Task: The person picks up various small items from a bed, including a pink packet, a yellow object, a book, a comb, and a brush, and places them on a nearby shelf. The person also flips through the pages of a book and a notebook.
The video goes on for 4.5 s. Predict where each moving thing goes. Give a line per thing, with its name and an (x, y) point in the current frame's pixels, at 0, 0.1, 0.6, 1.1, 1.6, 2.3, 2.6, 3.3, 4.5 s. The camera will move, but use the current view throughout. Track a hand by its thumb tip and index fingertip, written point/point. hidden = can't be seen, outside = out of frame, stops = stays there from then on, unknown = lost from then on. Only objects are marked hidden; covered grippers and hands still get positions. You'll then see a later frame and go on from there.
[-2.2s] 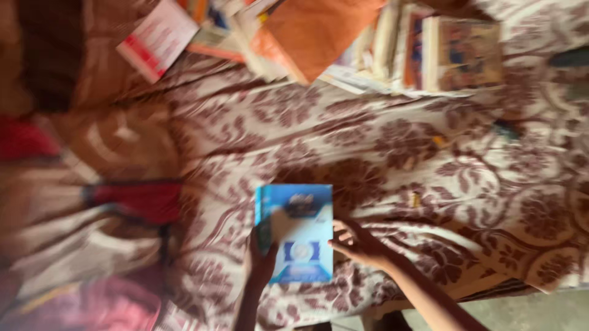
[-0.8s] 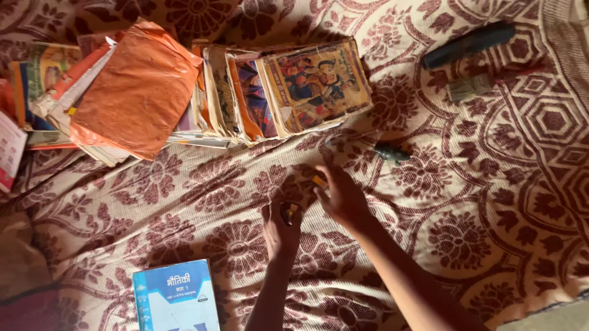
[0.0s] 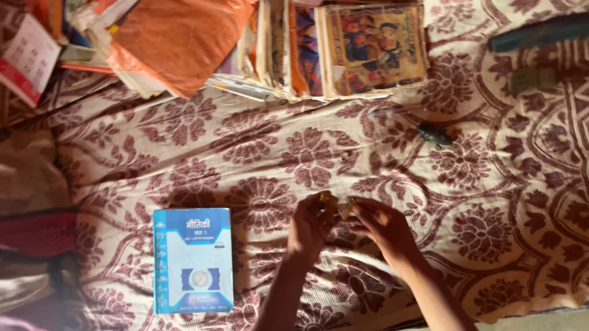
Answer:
small yellow-orange packet: (325, 198) (328, 200) (281, 229) (222, 265) (148, 311) outside (161, 308) hidden hidden
small beige packet: (345, 211) (346, 219) (289, 239) (218, 264) (130, 295) outside outside hidden hidden
left hand: (310, 198)/(325, 198) (309, 202)/(328, 202) (257, 228)/(264, 243) (164, 279)/(179, 276) (107, 303)/(129, 267) (52, 320)/(78, 320) (98, 292)/(128, 284) outside outside
right hand: (359, 211)/(354, 201) (357, 221)/(353, 211) (298, 257)/(301, 250) (240, 269)/(240, 264) (216, 262)/(210, 259) (234, 261)/(220, 261) (251, 259)/(237, 260) (274, 280)/(265, 269) outside

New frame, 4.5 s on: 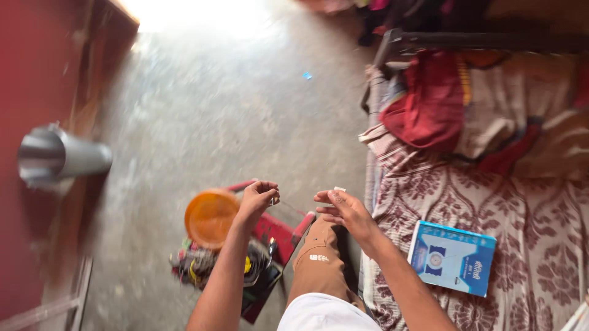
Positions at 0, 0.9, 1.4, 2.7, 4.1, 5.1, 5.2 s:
left hand: (276, 191)/(277, 187) (254, 234)/(258, 224) (519, 268)/(539, 256) outside outside outside outside
right hand: (333, 192)/(318, 197) (307, 266)/(295, 249) outside/(510, 280) outside outside outside outside

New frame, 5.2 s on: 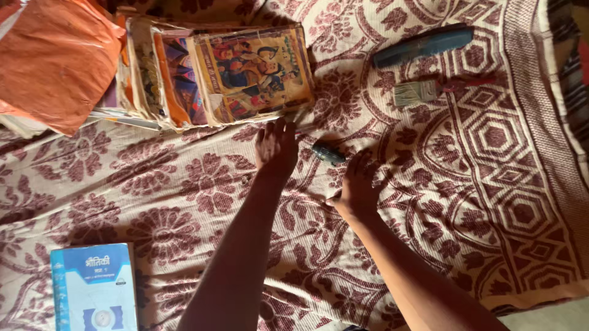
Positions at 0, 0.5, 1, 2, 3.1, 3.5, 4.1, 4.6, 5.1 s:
left hand: (297, 135)/(293, 126) (292, 146)/(296, 134) (303, 155)/(303, 156) unknown

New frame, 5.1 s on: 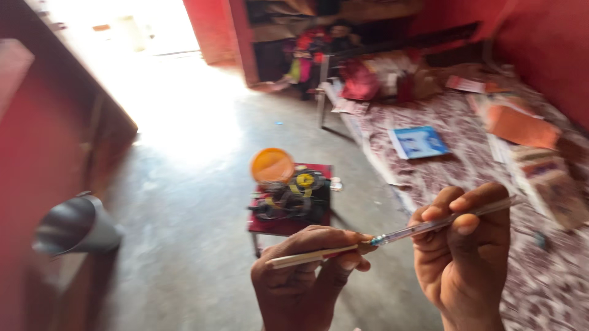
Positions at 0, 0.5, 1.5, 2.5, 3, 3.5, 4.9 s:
clear plastic pen: (444, 222) (174, 179) outside outside outside hidden hidden
white and red pen: (315, 256) (47, 244) outside outside outside outside outside
left hand: (359, 256)/(353, 237) (84, 231)/(79, 217) outside outside outside outside outside
right hand: (468, 225)/(455, 222) (183, 175)/(184, 171) outside outside outside outside outside

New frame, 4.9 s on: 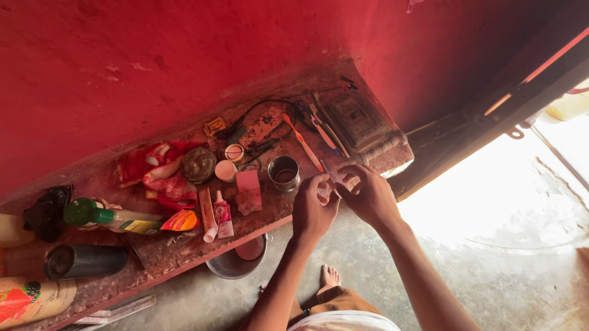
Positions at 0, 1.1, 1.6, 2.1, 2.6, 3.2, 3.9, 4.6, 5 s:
left hand: (339, 193)/(328, 177) outside outside outside unknown
right hand: (336, 188)/(341, 169) (124, 264)/(115, 244) outside outside outside unknown

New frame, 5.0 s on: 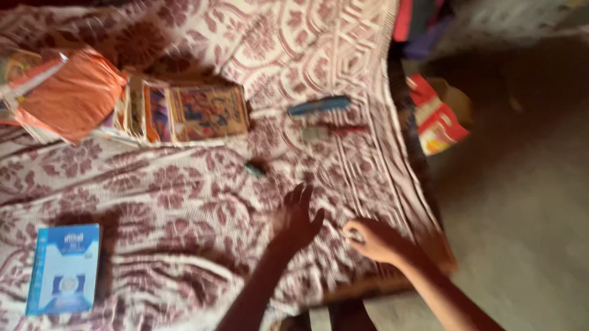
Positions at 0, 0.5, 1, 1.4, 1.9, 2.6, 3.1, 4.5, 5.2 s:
dark blue comb: (318, 106) (318, 106) (318, 106) (318, 106) (314, 115) (308, 130) (338, 62) (322, 183) (350, 195)
red-handled paintbrush: (329, 131) (329, 131) (328, 134) (329, 125) (317, 107) (324, 134) (363, 69) (352, 175) (394, 179)
small dark green object: (255, 169) (255, 169) (255, 169) (255, 169) (255, 169) (255, 169) (255, 169) (261, 180) (238, 209)
left hand: (324, 206)/(313, 183) (310, 218)/(290, 196) (303, 220)/(291, 196) (304, 224)/(292, 197) (305, 223)/(293, 197) (308, 224)/(294, 197) (307, 222)/(293, 196) (266, 187)/(260, 186) (231, 209)/(236, 200)
right hand: (349, 243)/(347, 231) (341, 159)/(338, 146) (341, 142)/(337, 127) (337, 136)/(341, 126) (327, 115)/(326, 100) (329, 130)/(321, 120) (352, 82)/(362, 74) (328, 195)/(331, 197) (365, 206)/(360, 199)

